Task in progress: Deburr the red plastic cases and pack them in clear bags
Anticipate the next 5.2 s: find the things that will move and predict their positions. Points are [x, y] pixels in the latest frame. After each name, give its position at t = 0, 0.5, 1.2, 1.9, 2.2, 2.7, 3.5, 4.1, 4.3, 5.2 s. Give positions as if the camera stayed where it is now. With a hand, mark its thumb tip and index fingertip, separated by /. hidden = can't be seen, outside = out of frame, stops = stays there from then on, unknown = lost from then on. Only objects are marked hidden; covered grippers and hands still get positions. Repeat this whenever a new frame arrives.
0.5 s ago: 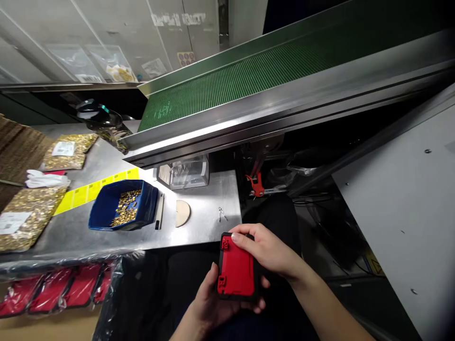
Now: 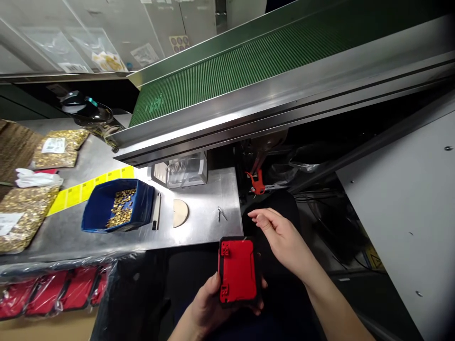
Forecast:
red plastic case with black rim: [238, 271] [235, 260] [247, 328] [246, 326] [247, 324] [247, 323] [228, 327] [203, 340] [205, 338] [210, 318]
metal nail clipper: [221, 213] [221, 213] [221, 213] [221, 213] [221, 213] [221, 213] [221, 213] [227, 218] [226, 224] [216, 297]
left hand: [218, 274]/[257, 268] [241, 285]/[223, 243] outside outside outside outside outside/[255, 320] outside/[228, 281] outside/[229, 281] outside/[232, 273]
right hand: [256, 216]/[246, 218] [247, 245]/[236, 240] [248, 258]/[233, 291] [248, 259]/[244, 291] [249, 259]/[243, 291] [255, 253]/[252, 279] [260, 236]/[259, 252] [226, 222]/[229, 221] [230, 227]/[232, 229] [228, 305]/[221, 300]

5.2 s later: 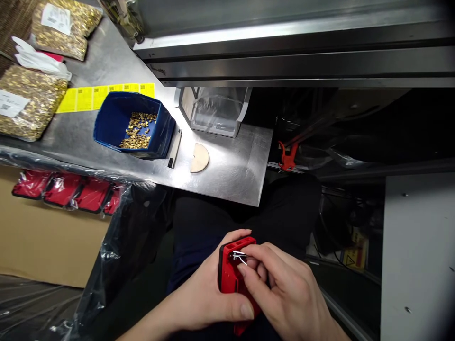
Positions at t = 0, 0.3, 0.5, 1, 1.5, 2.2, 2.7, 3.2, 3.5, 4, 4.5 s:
red plastic case with black rim: [235, 277] [236, 277] [241, 279] [243, 287] [239, 293] [240, 286] [235, 276] [238, 257] [236, 283] outside outside
metal nail clipper: [240, 257] [240, 257] [241, 257] [241, 250] [234, 254] [246, 174] [241, 173] [241, 173] [241, 173] [241, 192] [243, 307]
left hand: [254, 318]/[251, 236] [260, 319]/[254, 240] [258, 308]/[254, 238] [243, 289]/[257, 245] [244, 297]/[258, 258] [232, 289]/[252, 241] [245, 304]/[241, 230] [258, 281]/[242, 224] [233, 278]/[249, 239] [155, 334]/[243, 330] outside
right hand: [248, 267]/[241, 259] [250, 266]/[240, 261] [252, 262]/[243, 260] [254, 262]/[241, 251] [250, 262]/[237, 250] [244, 178]/[247, 176] [267, 235]/[261, 233] [251, 337]/[248, 298] [253, 191]/[256, 186] [242, 199]/[244, 195] [265, 317]/[248, 296]

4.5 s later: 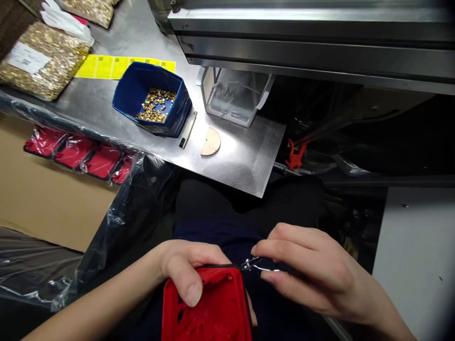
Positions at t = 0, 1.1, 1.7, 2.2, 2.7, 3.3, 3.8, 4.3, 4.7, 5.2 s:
red plastic case with black rim: [207, 307] [209, 309] [211, 309] [214, 305] [213, 306] [205, 304] [225, 217] [249, 210] [263, 209] [249, 237]
metal nail clipper: [252, 264] [259, 275] [291, 284] [264, 276] [262, 279] [261, 170] [250, 155] stops
left hand: [190, 310]/[253, 315] [202, 325]/[253, 329] outside/[261, 337] outside outside outside/[252, 334] [212, 191]/[225, 184] [229, 186]/[243, 190] [249, 208]/[251, 191] [257, 237]/[255, 198]
right hand: [269, 280]/[255, 260] [273, 289]/[256, 272] [301, 298]/[282, 289] [278, 298]/[259, 276] [273, 300]/[255, 280] [262, 174]/[261, 170] [252, 163]/[257, 153] [262, 215]/[257, 220] [281, 203]/[277, 225] [254, 207]/[247, 226]

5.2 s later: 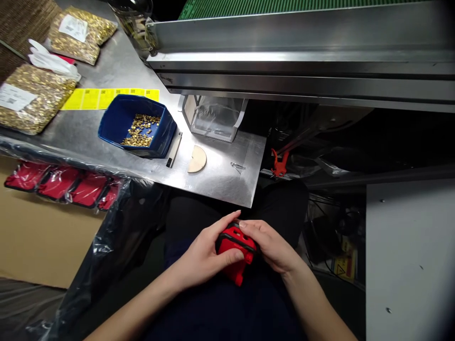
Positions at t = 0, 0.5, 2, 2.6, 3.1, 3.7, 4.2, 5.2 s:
red plastic case with black rim: [236, 252] [230, 245] [191, 256] [208, 270] [206, 272] [204, 270] stops
beige half-round pad: [198, 159] [198, 159] [221, 295] [204, 281] [212, 282] [219, 262] [220, 261] [207, 278]
left hand: [243, 251]/[240, 211] [226, 228]/[234, 213] [178, 225]/[208, 223] [207, 232]/[223, 233] [203, 231]/[217, 229] [203, 232]/[216, 231] [203, 232]/[217, 231] [207, 230]/[222, 233]
right hand: [238, 221]/[235, 241] [247, 211]/[235, 227] [226, 306]/[222, 303] [213, 289]/[222, 283] [217, 284]/[225, 281] [222, 276]/[227, 275] [219, 271]/[227, 271] [216, 284]/[224, 279]

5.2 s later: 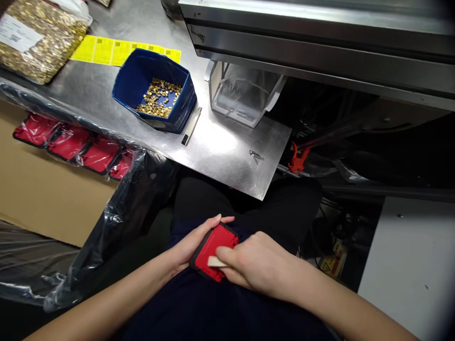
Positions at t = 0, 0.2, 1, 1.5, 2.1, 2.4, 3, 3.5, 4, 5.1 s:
red plastic case with black rim: [214, 252] [214, 252] [210, 251] [210, 252] [214, 250] [209, 249] [211, 250] [207, 251] [187, 225] [198, 225]
beige half-round pad: [218, 262] [226, 263] [229, 246] [228, 249] [218, 253] [285, 225] [211, 243] [228, 168] [219, 156] [219, 156]
orange air blow gun: [299, 159] [299, 159] [299, 159] [299, 159] [299, 159] [299, 159] [299, 159] [299, 159] [293, 160] [238, 230]
left hand: [219, 216]/[232, 220] [219, 214]/[232, 219] [215, 214]/[227, 217] [214, 215]/[226, 215] [216, 215]/[228, 216] [207, 212]/[225, 212] [210, 214]/[226, 216] [196, 235]/[217, 204] [181, 203]/[199, 199] [196, 206]/[202, 197]
right hand: [226, 270]/[234, 266] [225, 268]/[233, 264] [224, 253]/[232, 252] [228, 258]/[235, 258] [223, 256]/[227, 255] [274, 215]/[274, 221] [222, 252]/[223, 251] [237, 170]/[240, 169] [304, 161]/[291, 154] [250, 237]/[252, 231]

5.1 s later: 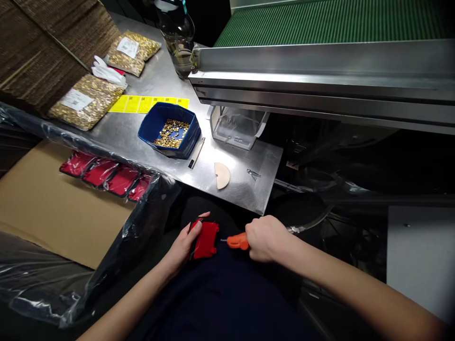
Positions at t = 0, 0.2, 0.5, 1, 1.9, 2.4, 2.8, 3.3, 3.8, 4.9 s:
red plastic case with black rim: [204, 240] [204, 241] [210, 240] [204, 232] [217, 236] [222, 235] [221, 238] [228, 247] [226, 247] [232, 254]
orange air blow gun: [240, 242] [238, 240] [254, 242] [258, 238] [287, 174] [292, 174] stops
left hand: [202, 221]/[207, 214] [202, 223]/[207, 215] [216, 259]/[213, 211] [210, 228]/[207, 205] [233, 259]/[220, 215] [237, 255]/[223, 213] [236, 258]/[223, 214] [230, 264]/[231, 222] [232, 260]/[230, 223] [231, 294]/[246, 232]
right hand: [253, 251]/[256, 245] [250, 250]/[253, 243] [268, 249]/[275, 250] [271, 245]/[274, 244] [293, 176]/[288, 165] [297, 181]/[296, 167] [309, 184]/[310, 181] [225, 249]/[225, 217] [226, 241]/[224, 218] [244, 250]/[250, 253]

